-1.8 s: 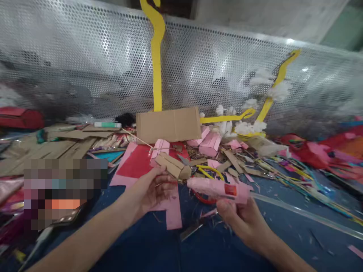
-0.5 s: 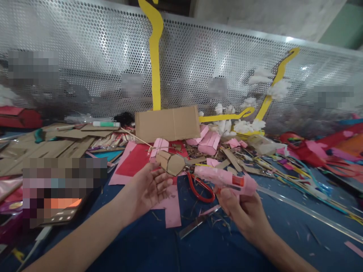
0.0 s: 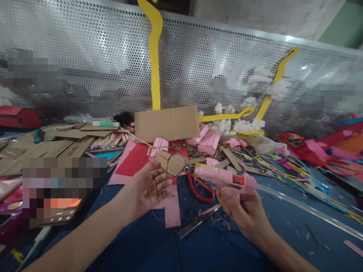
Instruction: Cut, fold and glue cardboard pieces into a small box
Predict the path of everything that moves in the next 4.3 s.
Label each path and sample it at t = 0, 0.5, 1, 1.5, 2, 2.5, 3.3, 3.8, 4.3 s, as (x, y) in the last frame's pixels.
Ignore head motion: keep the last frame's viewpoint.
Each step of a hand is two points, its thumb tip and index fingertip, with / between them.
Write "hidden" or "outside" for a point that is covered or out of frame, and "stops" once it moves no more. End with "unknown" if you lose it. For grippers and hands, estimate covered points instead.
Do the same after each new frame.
pink hot glue gun: (226, 179) (226, 179) (226, 180) (226, 181) (224, 181) (221, 188) (221, 187) (225, 181) hidden
right hand: (217, 190)/(218, 206) (219, 189)/(223, 209) (217, 192)/(224, 212) (218, 190)/(224, 209) (216, 191)/(221, 209) (215, 194)/(220, 211) (215, 194)/(212, 205) (217, 192)/(222, 211) unknown

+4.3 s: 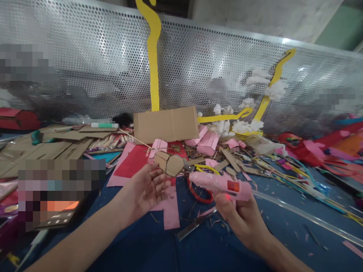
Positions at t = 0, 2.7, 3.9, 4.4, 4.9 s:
pink hot glue gun: hidden (228, 181) (226, 182) (221, 190) (226, 185)

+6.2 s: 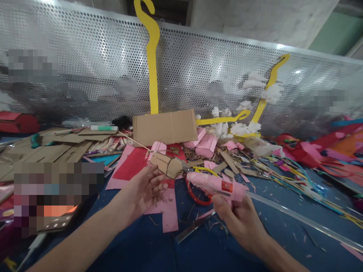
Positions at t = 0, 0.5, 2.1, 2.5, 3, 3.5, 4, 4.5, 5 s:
small cardboard box: (167, 165) (167, 165) (167, 165) (166, 165) (166, 172) (165, 172) (161, 171) (164, 173) (165, 174)
pink hot glue gun: (217, 187) (216, 189) (221, 182) (225, 181) (225, 188) (220, 197) (218, 199) (215, 203) (215, 203)
left hand: (156, 167)/(162, 171) (156, 166)/(161, 171) (156, 167)/(162, 171) (156, 167)/(162, 169) (159, 169)/(166, 169) (158, 168)/(165, 170) (156, 167)/(167, 170) (160, 170)/(170, 174) (160, 171)/(169, 174)
right hand: (211, 195)/(203, 199) (211, 195)/(205, 201) (214, 192)/(216, 207) (218, 192)/(211, 198) (221, 199)/(207, 200) (217, 207)/(207, 213) (214, 211)/(211, 222) (211, 215)/(213, 230) (210, 214)/(204, 224)

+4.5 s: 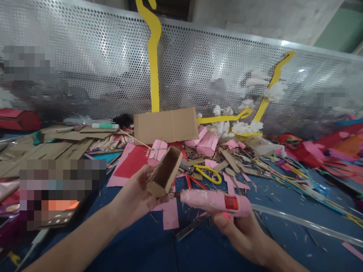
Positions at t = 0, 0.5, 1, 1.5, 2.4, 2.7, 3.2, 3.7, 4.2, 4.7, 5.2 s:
pink hot glue gun: (216, 202) (216, 202) (217, 198) (217, 202) (218, 195) (217, 197) (217, 199) (216, 199) (218, 195) (217, 199) (216, 198)
right hand: (212, 214)/(214, 230) (211, 213)/(205, 223) (214, 209)/(214, 222) (213, 213)/(208, 219) (215, 206)/(216, 223) (213, 208)/(216, 223) (213, 208)/(209, 214) (214, 207)/(206, 210) (213, 204)/(204, 210) (213, 209)/(206, 214) (212, 208)/(211, 222)

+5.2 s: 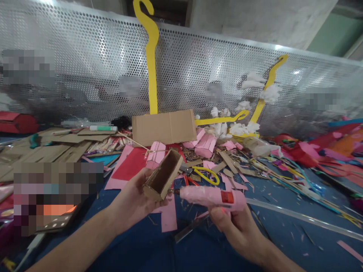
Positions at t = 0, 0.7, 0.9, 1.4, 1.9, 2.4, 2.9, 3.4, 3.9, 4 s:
right hand: (209, 207)/(209, 221) (211, 206)/(214, 222) (210, 206)/(213, 220) (211, 208)/(205, 216) (213, 210)/(205, 218) (215, 214)/(209, 219) (211, 209)/(200, 210) (210, 211)/(200, 210) (210, 206)/(197, 199) (210, 210)/(197, 204)

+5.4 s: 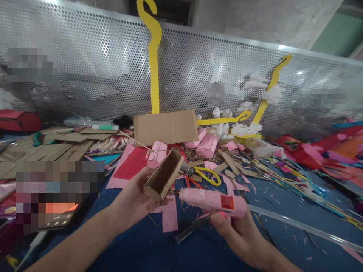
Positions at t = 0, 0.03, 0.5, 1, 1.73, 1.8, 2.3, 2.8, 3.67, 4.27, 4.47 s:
pink hot glue gun: (213, 202) (213, 202) (212, 202) (214, 203) (217, 197) (216, 196) (217, 195) (219, 190) (218, 194) (217, 197) (215, 204)
left hand: (159, 170)/(170, 174) (159, 170)/(169, 174) (159, 171)/(169, 174) (159, 170)/(170, 174) (160, 171)/(170, 174) (159, 171)/(170, 175) (160, 171)/(171, 176) (156, 168)/(172, 176) (156, 171)/(176, 179) (159, 171)/(173, 180) (158, 170)/(173, 177)
right hand: (211, 212)/(200, 209) (211, 212)/(201, 211) (210, 214)/(200, 207) (211, 216)/(201, 208) (213, 205)/(197, 201) (212, 204)/(197, 201) (211, 203)/(199, 204) (214, 198)/(205, 206) unknown

